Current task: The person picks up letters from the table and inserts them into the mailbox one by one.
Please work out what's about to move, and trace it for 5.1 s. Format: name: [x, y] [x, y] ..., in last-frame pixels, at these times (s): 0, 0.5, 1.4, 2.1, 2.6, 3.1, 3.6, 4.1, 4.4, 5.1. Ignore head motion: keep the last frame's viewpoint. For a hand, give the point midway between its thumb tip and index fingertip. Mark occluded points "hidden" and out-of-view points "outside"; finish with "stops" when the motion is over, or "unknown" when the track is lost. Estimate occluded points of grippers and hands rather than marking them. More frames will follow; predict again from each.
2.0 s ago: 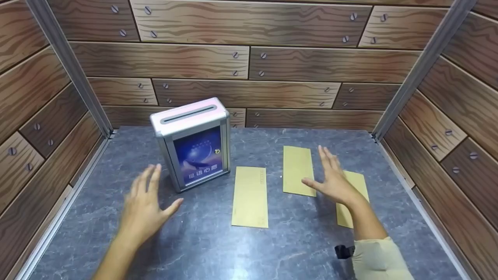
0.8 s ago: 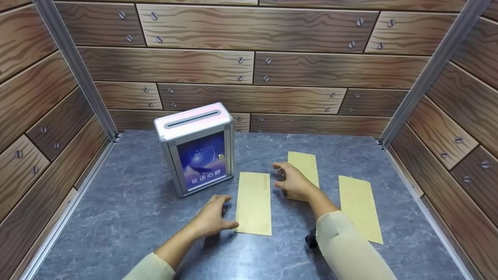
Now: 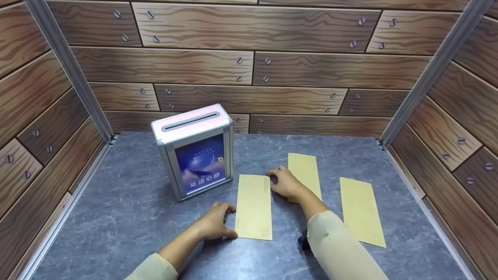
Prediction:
tan paper envelope: [254, 207] [255, 206] [255, 203] [254, 195] [254, 186] [254, 182] [249, 184] [242, 176] [236, 167] [225, 137]
left hand: [244, 225] [244, 225] [244, 228] [242, 221] [242, 213] [245, 197] [237, 169] [230, 163] [222, 156] [210, 131]
right hand: [275, 182] [277, 181] [279, 176] [281, 166] [283, 160] [278, 162] [274, 162] [268, 157] [264, 148] [257, 121]

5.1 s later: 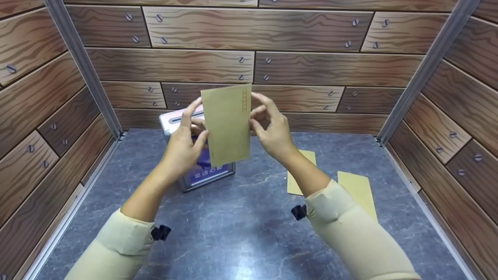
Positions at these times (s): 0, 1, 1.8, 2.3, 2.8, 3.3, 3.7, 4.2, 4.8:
tan paper envelope: [227, 126] [201, 87] [197, 84] [196, 86] [198, 99] [200, 105] stops
left hand: [214, 121] [185, 93] [182, 88] [181, 89] [184, 98] [187, 100] [188, 102] [189, 106] [189, 112]
right hand: [257, 113] [237, 79] [230, 80] [229, 81] [227, 92] [228, 92] [227, 96] [226, 99] [226, 103]

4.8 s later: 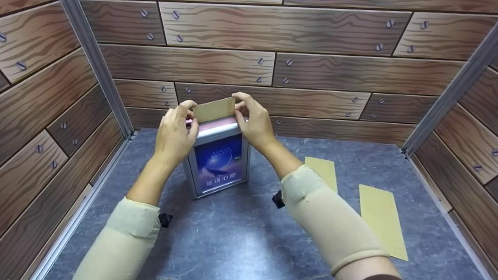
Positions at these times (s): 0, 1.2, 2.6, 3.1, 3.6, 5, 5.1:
left hand: [204, 117] [236, 142] [311, 191] [313, 200] stops
right hand: [243, 109] [301, 130] [336, 166] [335, 170] stops

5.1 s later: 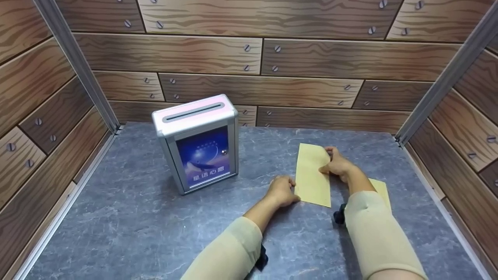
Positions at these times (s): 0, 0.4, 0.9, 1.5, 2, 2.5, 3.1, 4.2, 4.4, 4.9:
tan paper envelope: [313, 174] [314, 174] [314, 175] [314, 174] [314, 175] [309, 171] [302, 163] [277, 173] [275, 172] [270, 170]
left hand: [303, 195] [302, 195] [302, 195] [301, 198] [301, 205] [296, 203] [286, 197] [266, 144] [263, 143] [258, 142]
right hand: [327, 162] [332, 160] [335, 159] [334, 159] [338, 157] [335, 148] [332, 139] [308, 142] [306, 139] [301, 141]

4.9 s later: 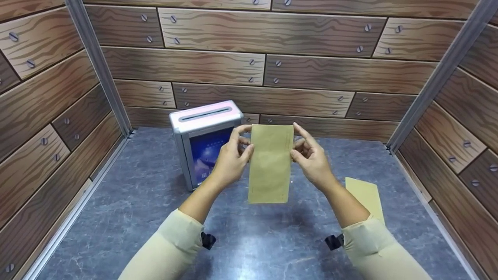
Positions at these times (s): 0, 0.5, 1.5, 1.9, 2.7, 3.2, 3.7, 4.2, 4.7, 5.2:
tan paper envelope: [271, 164] [266, 158] [244, 142] [236, 123] [219, 96] [213, 96] [211, 98] [211, 101] [212, 105] [213, 108]
left hand: [261, 141] [254, 136] [230, 129] [220, 115] [202, 98] [198, 98] [197, 97] [198, 102] [200, 107] [201, 114]
right hand: [299, 141] [294, 138] [272, 126] [268, 108] [251, 85] [244, 84] [241, 90] [240, 92] [239, 100] [240, 107]

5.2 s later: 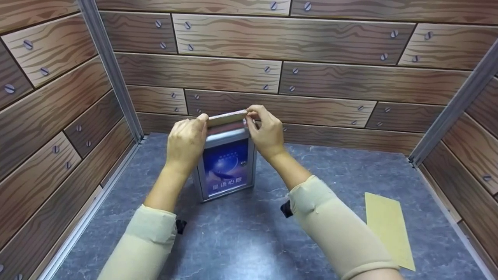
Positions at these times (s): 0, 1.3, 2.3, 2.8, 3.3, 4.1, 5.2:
left hand: [215, 125] [247, 145] [310, 193] [342, 213] [371, 236] [373, 252] [372, 246]
right hand: [255, 118] [295, 135] [376, 171] [400, 197] [398, 207] [395, 210] [395, 211]

